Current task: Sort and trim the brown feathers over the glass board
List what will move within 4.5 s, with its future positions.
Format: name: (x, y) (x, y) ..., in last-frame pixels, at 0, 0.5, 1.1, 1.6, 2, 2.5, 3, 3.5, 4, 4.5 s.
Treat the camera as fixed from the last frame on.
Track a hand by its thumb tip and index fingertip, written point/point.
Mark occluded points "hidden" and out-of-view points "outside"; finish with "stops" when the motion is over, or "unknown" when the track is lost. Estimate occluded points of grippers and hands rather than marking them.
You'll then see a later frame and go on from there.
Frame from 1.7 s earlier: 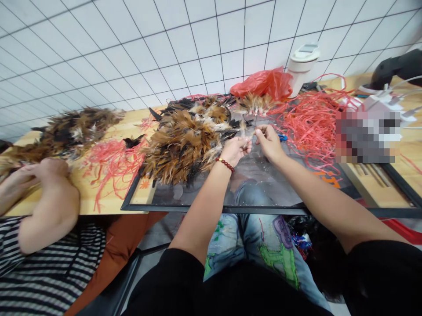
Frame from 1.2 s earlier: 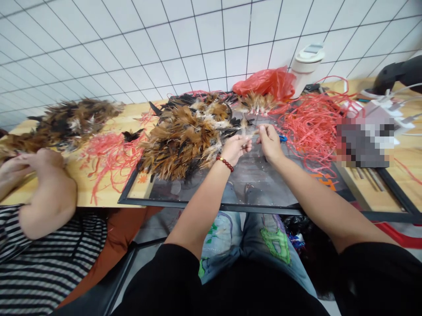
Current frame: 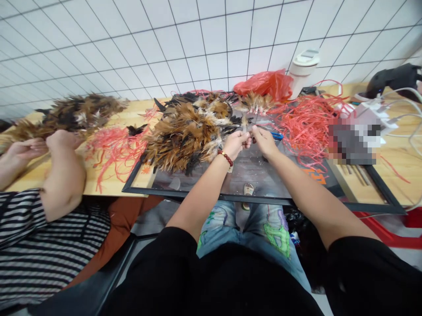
right hand: (253, 127)/(249, 138) (255, 125)/(250, 129) (255, 125)/(249, 129) (251, 128)/(254, 133) (248, 130)/(251, 135) (253, 125)/(255, 129) (251, 129)/(252, 131) (249, 130)/(251, 133) stops

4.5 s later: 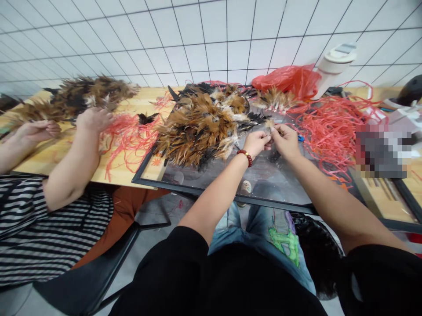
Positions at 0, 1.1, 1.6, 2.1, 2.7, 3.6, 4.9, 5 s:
right hand: (269, 128)/(270, 134) (268, 128)/(270, 135) (269, 127)/(270, 135) (268, 127)/(270, 135) (268, 127)/(270, 136) (268, 128)/(269, 136) (284, 121)/(274, 133) (289, 120)/(274, 131)

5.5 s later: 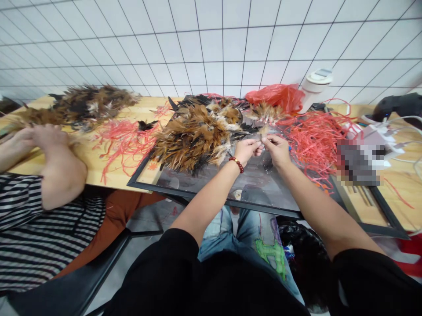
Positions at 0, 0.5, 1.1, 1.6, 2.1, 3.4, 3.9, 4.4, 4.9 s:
small bunch of light brown feathers: (264, 133) (262, 134) (259, 127) (239, 120) (257, 126) (300, 164) (298, 162) (303, 169) (302, 168)
brown and white feather tuft: hidden hidden hidden hidden hidden (240, 123) (258, 124) (254, 125) (258, 128)
left hand: (262, 142)/(262, 146) (264, 145)/(265, 148) (258, 136)/(259, 139) (240, 126)/(242, 131) (257, 134)/(258, 135) (278, 164)/(291, 162) (278, 161)/(289, 159) (282, 164)/(294, 161) (281, 164)/(292, 160)
right hand: (261, 138)/(263, 142) (263, 136)/(263, 145) (261, 137)/(261, 140) (254, 134)/(252, 134) (256, 131)/(256, 132) (243, 135)/(246, 140) (266, 127)/(266, 134) (251, 136)/(250, 138) (263, 136)/(264, 134)

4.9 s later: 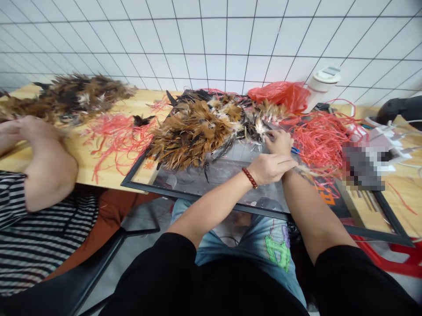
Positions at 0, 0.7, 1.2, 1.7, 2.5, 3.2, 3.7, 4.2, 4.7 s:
small bunch of light brown feathers: (307, 171) (307, 174) (307, 172) (310, 176) (318, 181) (276, 128) (264, 123) (279, 140) (261, 131)
brown and white feather tuft: (261, 128) (272, 120) (264, 143) stops
bunch of dark grey feathers: (252, 128) (252, 128) (264, 127) (265, 132) (267, 129) stops
left hand: (285, 166)/(296, 163) (286, 168)/(297, 166) (288, 170)/(297, 167) (285, 169)/(298, 166) (291, 173)/(305, 172) (270, 137)/(276, 136) (266, 134)/(261, 137) (281, 148)/(270, 149) (259, 133)/(258, 137)
right hand: (265, 137)/(266, 134) (276, 129)/(271, 132) (278, 128)/(274, 135) (270, 124)/(270, 125) (252, 148)/(250, 151) unknown

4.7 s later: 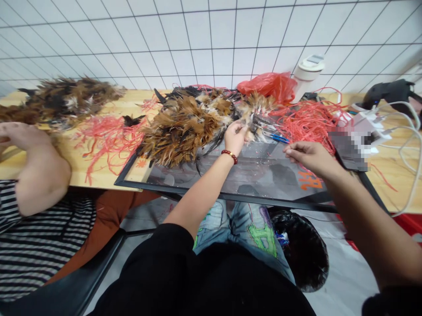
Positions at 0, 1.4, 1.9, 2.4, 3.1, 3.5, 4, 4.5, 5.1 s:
small bunch of light brown feathers: (249, 123) hidden hidden (235, 112) (262, 133) (262, 131) (235, 118) (231, 115) (241, 118)
brown and white feather tuft: (260, 133) (260, 133) (260, 133) (260, 133) (260, 133) (260, 133) (250, 131) (252, 125) (257, 119)

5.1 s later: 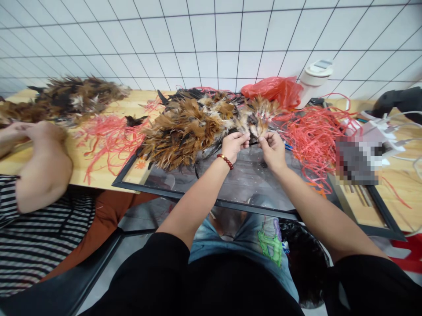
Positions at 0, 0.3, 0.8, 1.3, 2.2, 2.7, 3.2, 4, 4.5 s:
small bunch of light brown feathers: (243, 122) (250, 127) (251, 127) (251, 127) (251, 128) (251, 127) (256, 126) stops
left hand: (255, 132)/(248, 137) (258, 137)/(253, 140) (259, 138)/(253, 140) (256, 137)/(251, 139) (255, 141)/(255, 143) stops

